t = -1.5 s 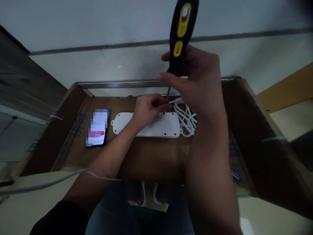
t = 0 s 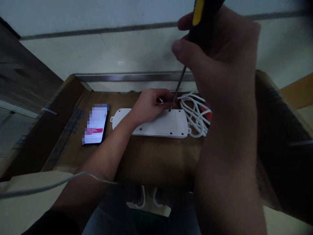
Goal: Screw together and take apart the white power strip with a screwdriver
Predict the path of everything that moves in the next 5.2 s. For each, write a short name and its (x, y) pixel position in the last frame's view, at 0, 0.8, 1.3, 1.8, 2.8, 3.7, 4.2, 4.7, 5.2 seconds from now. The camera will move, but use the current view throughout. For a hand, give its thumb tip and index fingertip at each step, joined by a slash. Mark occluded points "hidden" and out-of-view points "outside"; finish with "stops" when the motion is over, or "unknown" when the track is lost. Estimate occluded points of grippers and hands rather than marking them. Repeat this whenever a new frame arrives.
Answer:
black and yellow screwdriver: (196, 36) (197, 42) (205, 37) (230, 46) (214, 87) (191, 92) (209, 97) (191, 96) (213, 82)
left hand: (174, 105)/(174, 104) (165, 114)/(172, 109) (170, 117)/(171, 110) (161, 120)/(163, 121) (155, 156)/(159, 153) (167, 128)/(170, 122) (149, 129)/(149, 115) (148, 127)/(150, 113) (148, 125)/(150, 112)
right hand: (176, 50)/(176, 33) (183, 47)/(188, 32) (191, 37)/(195, 23) outside/(223, 19) (172, 102)/(193, 96) (181, 28)/(215, 30) (198, 84)/(209, 59) (163, 65)/(189, 29) (189, 58)/(207, 9)

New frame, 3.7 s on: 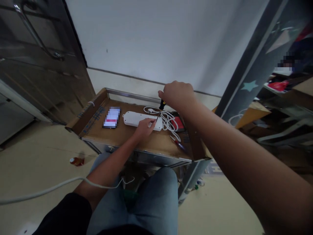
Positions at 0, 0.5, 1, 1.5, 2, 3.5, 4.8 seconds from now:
left hand: (154, 122)/(155, 121) (145, 122)/(146, 116) stops
right hand: (160, 92)/(167, 93) (162, 103)/(166, 98) (156, 98)/(162, 92) (161, 98)/(165, 89) (160, 97)/(167, 95) (161, 100)/(170, 101) (159, 105)/(161, 105)

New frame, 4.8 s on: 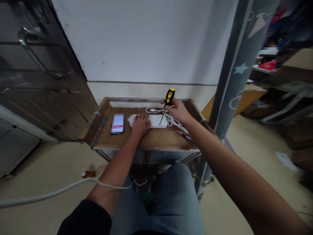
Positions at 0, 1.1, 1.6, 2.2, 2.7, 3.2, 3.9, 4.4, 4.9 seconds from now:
right hand: (161, 103)/(163, 103) (163, 101)/(163, 104) (165, 102)/(166, 102) (163, 104)/(173, 104) (165, 103)/(168, 98) (165, 99)/(168, 101) (165, 98)/(168, 100) (168, 104)/(167, 92) (166, 94)/(173, 94)

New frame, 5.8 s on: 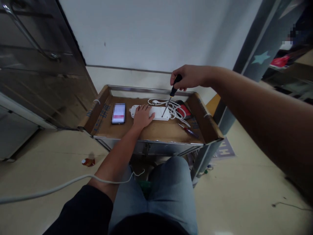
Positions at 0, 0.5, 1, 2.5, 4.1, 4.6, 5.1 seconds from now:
black and yellow screwdriver: (174, 91) (174, 93) (175, 91) (180, 92) (187, 97) (181, 96) (181, 96)
left hand: (153, 113)/(152, 107) (153, 113)/(152, 107) (154, 113)/(152, 107) (158, 118)/(157, 117) (154, 115)/(154, 119) (170, 118)/(171, 115) (169, 115)/(171, 114)
right hand: (173, 88)/(172, 87) (172, 89)/(172, 87) (179, 90)/(174, 86) (181, 86)/(182, 81) (188, 93)/(189, 88) (178, 90)/(186, 86) unknown

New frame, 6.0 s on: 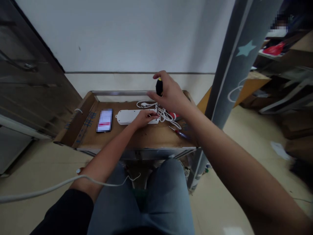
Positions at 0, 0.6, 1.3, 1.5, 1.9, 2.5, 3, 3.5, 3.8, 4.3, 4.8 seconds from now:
black and yellow screwdriver: (159, 93) (157, 88) (163, 86) (159, 87) (159, 89) (162, 85) (164, 85) (160, 84) (162, 87) (164, 87) (166, 87)
right hand: (153, 93)/(154, 79) (152, 88)/(153, 80) (154, 94)/(160, 91) (155, 95)/(157, 89) (155, 100)/(157, 95) (156, 96)/(155, 91) (158, 94)/(158, 90) (156, 92)/(159, 84) (155, 93)/(155, 87) (156, 90)/(155, 87) (160, 87)/(159, 85)

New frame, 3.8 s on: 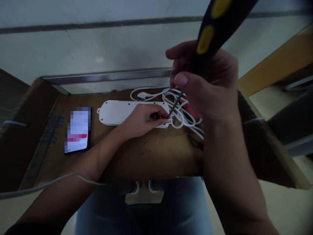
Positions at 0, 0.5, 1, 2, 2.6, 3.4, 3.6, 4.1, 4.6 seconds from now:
black and yellow screwdriver: (203, 52) (201, 54) (209, 51) (238, 31) (214, 31) (200, 27) (201, 26) (199, 32) (195, 26)
left hand: (171, 121)/(167, 120) (164, 131)/(169, 112) (165, 128)/(167, 118) (165, 145)/(163, 148) (171, 142)/(169, 144) (170, 93)/(175, 93) (169, 93)/(174, 93) (171, 94)/(168, 95) (172, 93)/(173, 92)
right hand: (173, 78)/(173, 55) (172, 65)/(169, 57) (186, 56)/(179, 48) (208, 32)/(201, 40) (176, 56)/(207, 48) (181, 54)/(192, 57) (183, 52)/(191, 56) (171, 63)/(187, 50) (177, 58)/(179, 48)

